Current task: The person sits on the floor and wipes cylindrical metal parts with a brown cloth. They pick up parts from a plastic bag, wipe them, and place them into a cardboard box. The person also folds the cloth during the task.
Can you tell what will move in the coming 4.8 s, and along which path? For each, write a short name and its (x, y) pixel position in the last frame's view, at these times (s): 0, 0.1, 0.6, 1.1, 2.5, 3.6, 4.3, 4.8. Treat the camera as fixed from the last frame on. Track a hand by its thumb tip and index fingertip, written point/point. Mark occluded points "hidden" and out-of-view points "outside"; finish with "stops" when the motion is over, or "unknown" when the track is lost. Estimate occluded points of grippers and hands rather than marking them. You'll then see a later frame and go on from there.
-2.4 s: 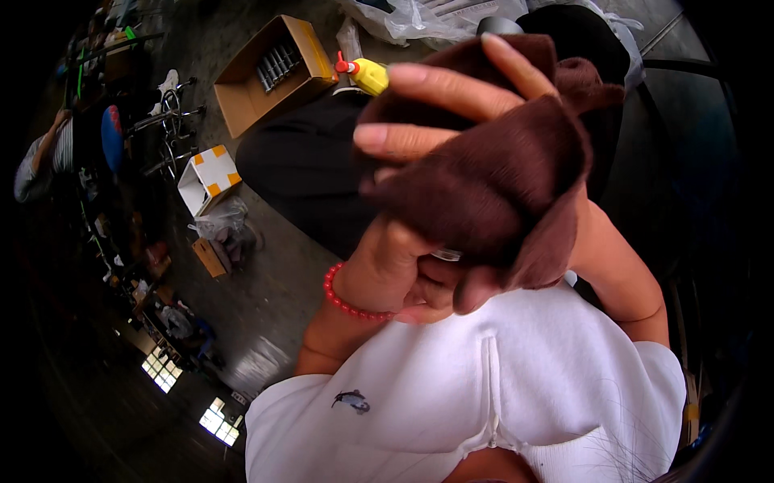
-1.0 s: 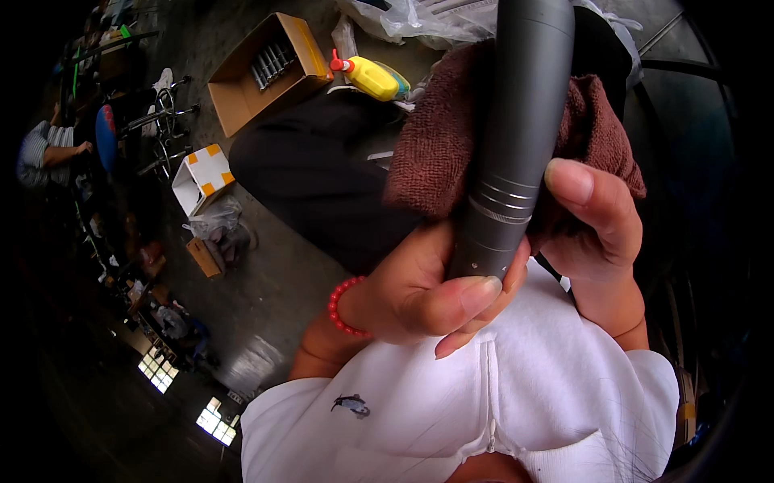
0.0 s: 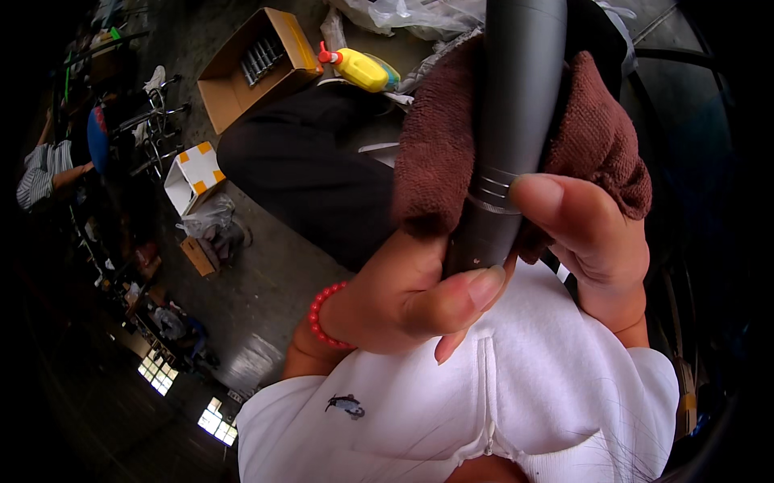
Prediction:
brown cloth: (453, 133) (456, 131) (453, 133) (458, 129) (522, 59) (459, 51) (470, 192) (452, 228)
grey metal cylinder: (510, 133) (513, 132) (513, 135) (512, 129) (468, 114) (494, 128) hidden hidden
left hand: (479, 290)/(502, 275) (480, 288)/(503, 275) (486, 280)/(496, 296) (484, 270)/(501, 286) (499, 221)/(479, 190) (482, 244)/(494, 216) (459, 233)/(466, 241) (479, 223)/(469, 217)
right hand: (567, 205)/(510, 76) (569, 197)/(514, 68) (582, 209)/(503, 67) (604, 204)/(509, 68) outside outside (433, 139)/(411, 117) (443, 124)/(417, 106)

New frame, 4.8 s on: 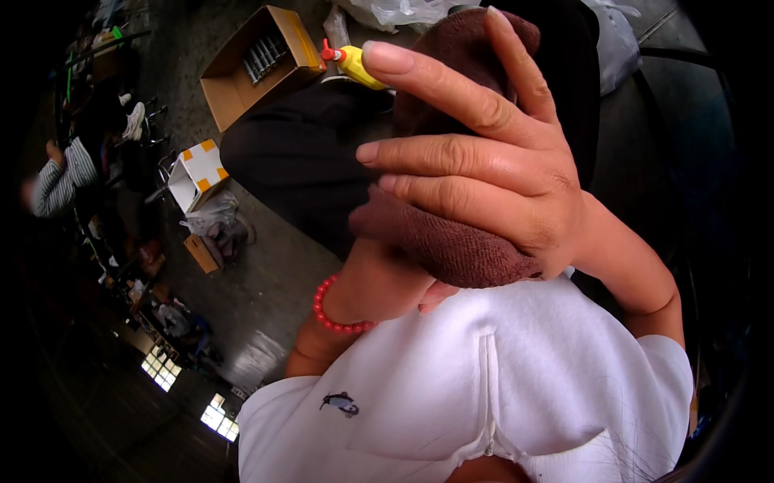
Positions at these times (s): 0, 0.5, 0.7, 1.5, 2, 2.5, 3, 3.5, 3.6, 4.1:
brown cloth: (453, 229) (539, 24) (454, 64) (482, 70) (505, 45) (525, 58) (517, 54) (513, 61) (498, 49) outside
grey metal cylinder: hidden (484, 132) (496, 112) (522, 127) (517, 120) (532, 140) (515, 126) (358, 89) (337, 85) (202, 80)
left hand: (480, 225)/(470, 219) (490, 234)/(487, 214) (500, 237)/(495, 215) (512, 257)/(507, 206) (488, 218)/(444, 151) (491, 229)/(446, 178) (490, 215)/(452, 148) (329, 109)/(408, 97) (307, 107)/(382, 87) (210, 80)/(215, 79)
right hand: (444, 125)/(418, 107) (545, 8)/outside outside (602, 71)/(522, 45) (646, 85)/(577, 30) (647, 47)/outside (598, 60)/(539, 35) (537, 11)/(506, 5) (521, 0)/outside outside

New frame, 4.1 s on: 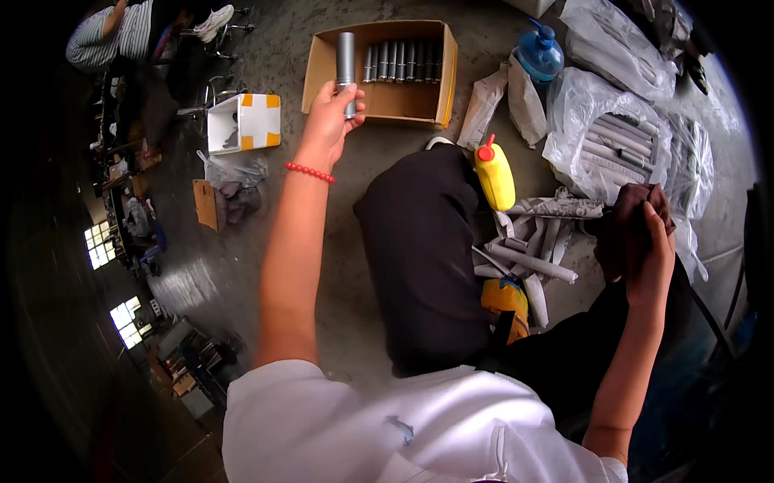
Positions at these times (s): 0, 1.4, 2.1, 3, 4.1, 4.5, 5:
brown cloth: (629, 229) (638, 174) (707, 247) (734, 230) (635, 432) (689, 421) (671, 421)
grey metal cylinder: hidden hidden hidden hidden (642, 410) (604, 448) (589, 465)
left hand: (357, 85)/(360, 84) (402, 44)/(418, 41) outside (617, 158)/(616, 144) (590, 434)/(575, 441) outside/(539, 476) outside/(571, 440)
right hand: (651, 210)/(644, 195) (692, 184)/(669, 142) (740, 266)/(738, 240) (749, 270)/(749, 254) (620, 454)/(636, 418) unknown

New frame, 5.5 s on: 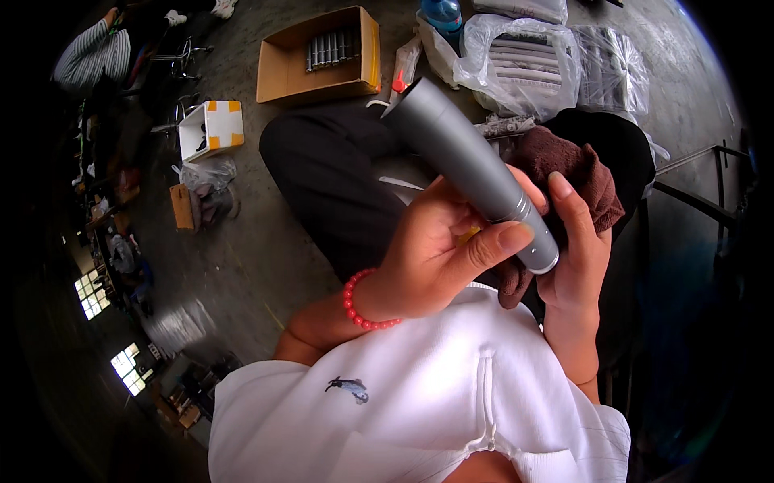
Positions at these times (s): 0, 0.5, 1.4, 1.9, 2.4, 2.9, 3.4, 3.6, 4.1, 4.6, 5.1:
brown cloth: (568, 181) (576, 184) (513, 182) (570, 144) (534, 113) (541, 159) (514, 185) (521, 226) (558, 181) (522, 181) (522, 163)
grey metal cylinder: (474, 171) (499, 190) (486, 235) (501, 177) (535, 200) (539, 219) (525, 201) (538, 239) (545, 218) (555, 185) (470, 150)
left hand: (524, 240)/(532, 208) (445, 195)/(516, 255) (497, 235)/(499, 185) (462, 164)/(514, 208) (484, 242)/(512, 285) (498, 244)/(485, 285) (502, 269)/(502, 251) (502, 276)/(516, 228) (524, 287)/(520, 274) (522, 278)/(519, 276) (513, 161)/(488, 97)
right hand: (564, 174)/(548, 152) (586, 188)/(569, 146) (500, 195)/(492, 112) (600, 136)/(567, 99) (587, 129)/(551, 98) (579, 164)/(538, 137) (509, 240)/(480, 139) (521, 283)/(495, 147) (549, 168)/(534, 128) (541, 194)/(519, 146) (472, 192)/(480, 159)

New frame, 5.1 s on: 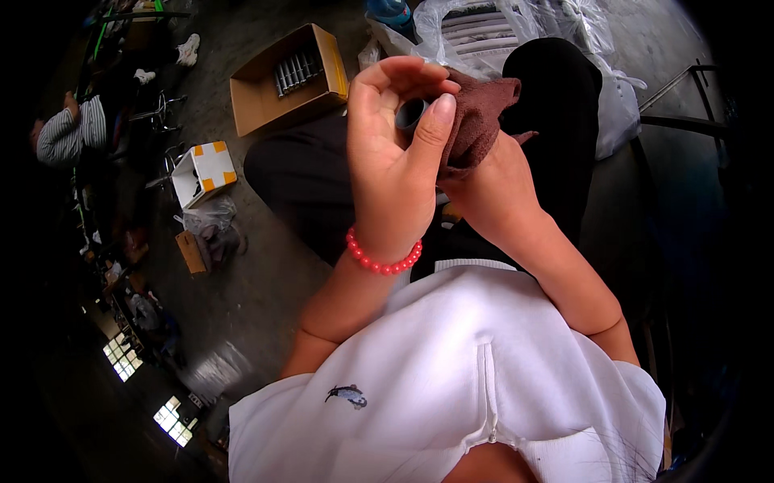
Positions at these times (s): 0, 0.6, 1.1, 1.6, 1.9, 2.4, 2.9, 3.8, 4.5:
brown cloth: (478, 118) (447, 156) (474, 268) (454, 198) (493, 238) (478, 169) (520, 135) (519, 141) (559, 85)
grey metal cylinder: (417, 118) (403, 109) (405, 122) (407, 135) (472, 221) (433, 148) (553, 98) (547, 125) (507, 179)
left hand: (451, 111)/(410, 62) (384, 85)/(371, 77) (438, 85)/(484, 115) (321, 65)/(351, 84) (382, 62)/(427, 137) (362, 65)/(390, 90) (447, 83)/(434, 61) (474, 218)/(490, 249) (441, 195)/(495, 249)
right hand: (438, 161)/(435, 126) (477, 182)/(468, 125) (456, 255)/(433, 224) (458, 185)/(469, 141) (451, 278)/(427, 231) (454, 174)/(456, 135) (512, 106)/(488, 108) (536, 164)/(492, 98) (576, 30)/(547, 15)

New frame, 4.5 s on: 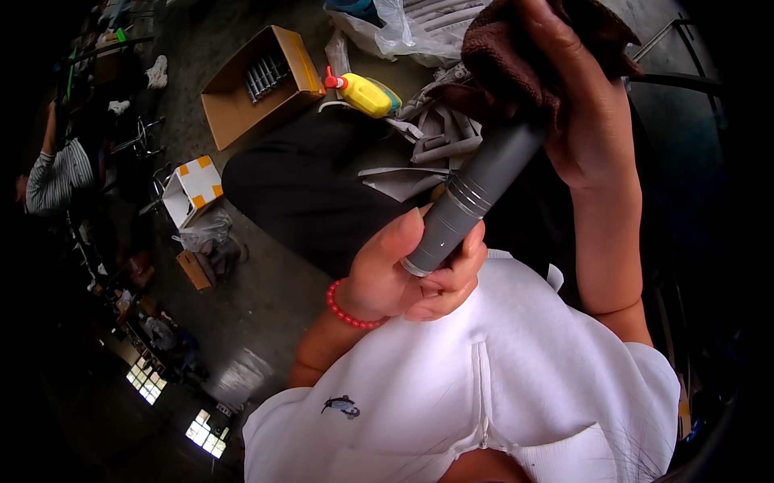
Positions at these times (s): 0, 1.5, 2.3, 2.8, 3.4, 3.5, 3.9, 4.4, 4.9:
brown cloth: (532, 58) (497, 152) (541, 61) (547, 73) (537, 77) (536, 83) (567, 105) (477, 91) (523, 65)
grey metal cylinder: (478, 181) (452, 209) (470, 154) (486, 163) (469, 154) (471, 154) (488, 200) (480, 131) (469, 152)
left hand: (399, 213)/(473, 259) (448, 224)/(472, 230) (430, 202)/(476, 229) (430, 190)/(502, 235) (415, 176)/(488, 220) (414, 171)/(481, 223) (434, 178)/(469, 254) (486, 201)/(487, 209) (490, 186)/(480, 183)
right hand: outside (459, 151)/(443, 121) (517, 14)/(484, 22) (532, 10)/(491, 36) (537, 1)/(488, 16) (552, 7)/(493, 10) outside (465, 107)/(437, 116) (470, 49)/(462, 67)

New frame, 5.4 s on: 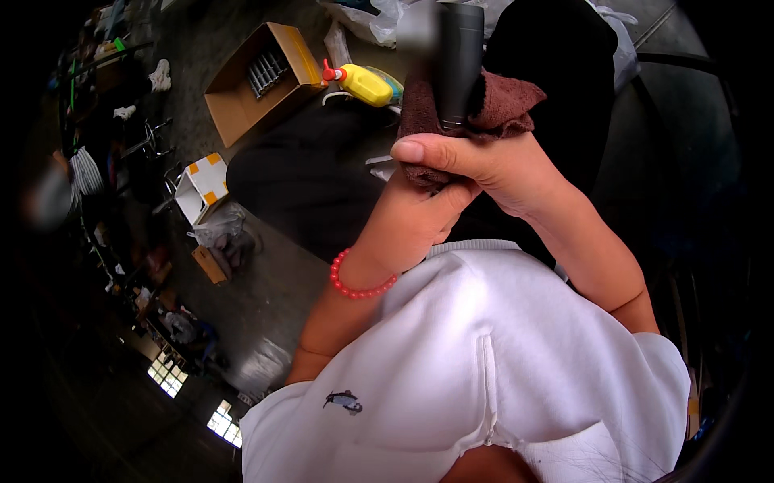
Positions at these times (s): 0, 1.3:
brown cloth: (478, 115) (474, 24)
grey metal cylinder: (453, 91) (447, 114)
left hand: (471, 179)/(469, 181) (413, 127)/(482, 137)
right hand: (407, 135)/(411, 118) outside

